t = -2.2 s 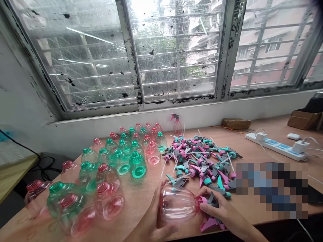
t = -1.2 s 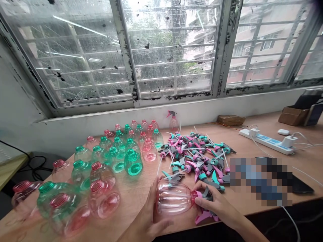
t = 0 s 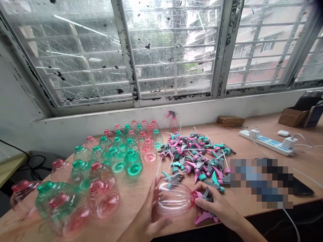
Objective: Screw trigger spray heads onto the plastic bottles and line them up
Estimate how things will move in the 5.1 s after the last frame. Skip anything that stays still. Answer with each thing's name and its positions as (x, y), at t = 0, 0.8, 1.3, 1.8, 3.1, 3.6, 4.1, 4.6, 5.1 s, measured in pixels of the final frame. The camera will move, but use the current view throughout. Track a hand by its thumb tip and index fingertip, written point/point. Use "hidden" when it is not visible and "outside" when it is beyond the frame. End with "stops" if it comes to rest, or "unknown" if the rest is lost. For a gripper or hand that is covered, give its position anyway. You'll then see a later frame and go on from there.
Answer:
left hand: (170, 220)/(158, 177) (172, 221)/(158, 177) (172, 224)/(159, 178) (170, 217)/(160, 178) (171, 214)/(160, 176) (171, 215)/(159, 176) (167, 214)/(157, 177) (167, 209)/(159, 177) (166, 209)/(160, 178)

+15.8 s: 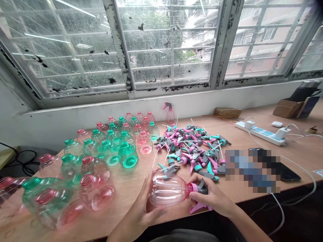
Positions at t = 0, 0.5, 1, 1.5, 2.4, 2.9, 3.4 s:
right hand: (189, 194)/(191, 188) (189, 195)/(191, 189) (189, 194)/(190, 188) (190, 187)/(189, 182) (189, 190)/(191, 187) stops

